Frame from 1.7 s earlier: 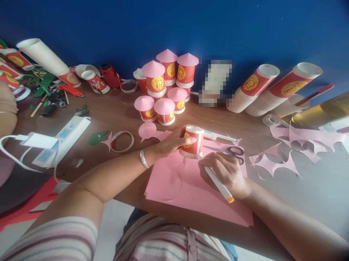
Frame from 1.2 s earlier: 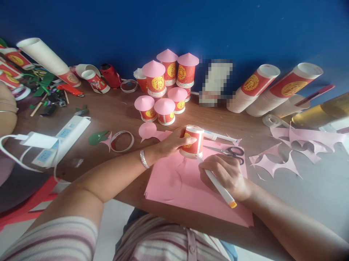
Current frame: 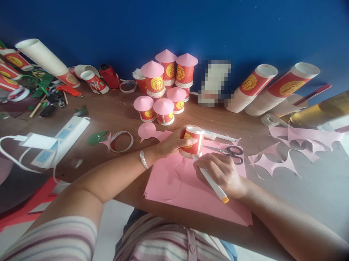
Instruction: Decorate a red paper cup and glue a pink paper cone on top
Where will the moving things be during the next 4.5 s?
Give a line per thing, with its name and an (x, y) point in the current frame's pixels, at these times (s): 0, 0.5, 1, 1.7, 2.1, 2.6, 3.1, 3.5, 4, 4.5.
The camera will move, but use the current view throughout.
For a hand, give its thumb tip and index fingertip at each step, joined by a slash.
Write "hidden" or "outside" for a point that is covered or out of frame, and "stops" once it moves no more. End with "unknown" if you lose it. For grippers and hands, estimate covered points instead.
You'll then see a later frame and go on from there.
right hand: (201, 163)/(197, 169) (203, 160)/(200, 167) (203, 161)/(199, 168) (205, 158)/(197, 160) (205, 158)/(199, 162) (204, 158)/(201, 165) stops

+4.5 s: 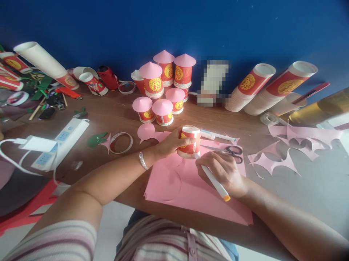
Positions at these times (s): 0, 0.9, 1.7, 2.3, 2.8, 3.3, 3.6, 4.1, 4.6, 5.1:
white marker with orange end: (214, 181) (214, 180) (214, 181) (212, 183) (212, 183) (215, 182) (215, 188) (217, 183) (215, 180) (214, 180)
left hand: (202, 139)/(189, 143) (203, 138)/(193, 144) (201, 138)/(195, 141) (203, 138)/(192, 141) (201, 139)/(191, 141) (202, 138)/(194, 143) (198, 136)/(195, 138) stops
right hand: (202, 160)/(199, 167) (205, 159)/(200, 167) (203, 160)/(199, 168) (202, 163)/(198, 169) (202, 163)/(197, 169) (204, 163)/(200, 169) (201, 168)/(198, 175) (203, 161)/(200, 168) stops

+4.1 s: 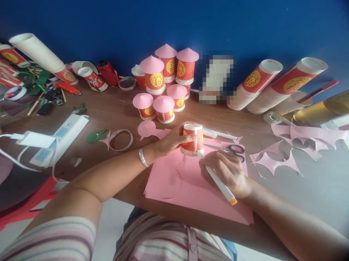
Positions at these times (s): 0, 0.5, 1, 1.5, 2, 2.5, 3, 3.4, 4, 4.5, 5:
white marker with orange end: (219, 182) (217, 179) (216, 179) (219, 183) (213, 188) (216, 185) (220, 182) (219, 181) (218, 181) (218, 185) (217, 182)
right hand: (205, 159)/(202, 167) (204, 157)/(202, 165) (204, 157)/(201, 166) (206, 161)/(201, 168) (199, 169)/(195, 176) (202, 165)/(198, 172) (205, 160)/(203, 167) (205, 159)/(202, 167) (205, 159)/(203, 167) (206, 162)/(203, 171) (205, 160)/(202, 168)

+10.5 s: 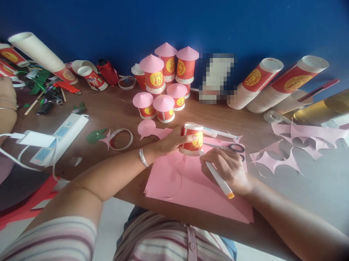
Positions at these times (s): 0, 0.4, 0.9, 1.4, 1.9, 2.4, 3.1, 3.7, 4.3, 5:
white marker with orange end: (218, 177) (217, 179) (215, 181) (215, 184) (216, 186) (213, 186) (214, 187) (217, 183) stops
left hand: (204, 138)/(198, 139) (203, 137)/(200, 137) (206, 137)/(197, 140) (204, 138)/(197, 139) (202, 135)/(203, 130) (203, 135)/(199, 135) (204, 135)/(198, 138) stops
right hand: (208, 156)/(204, 165) (206, 158)/(203, 166) (205, 160)/(200, 167) (203, 162)/(200, 169) (203, 165)/(199, 172) (200, 167)/(197, 175) (200, 166)/(197, 173) (204, 161)/(201, 167) (205, 164)/(201, 171) (205, 162)/(200, 168)

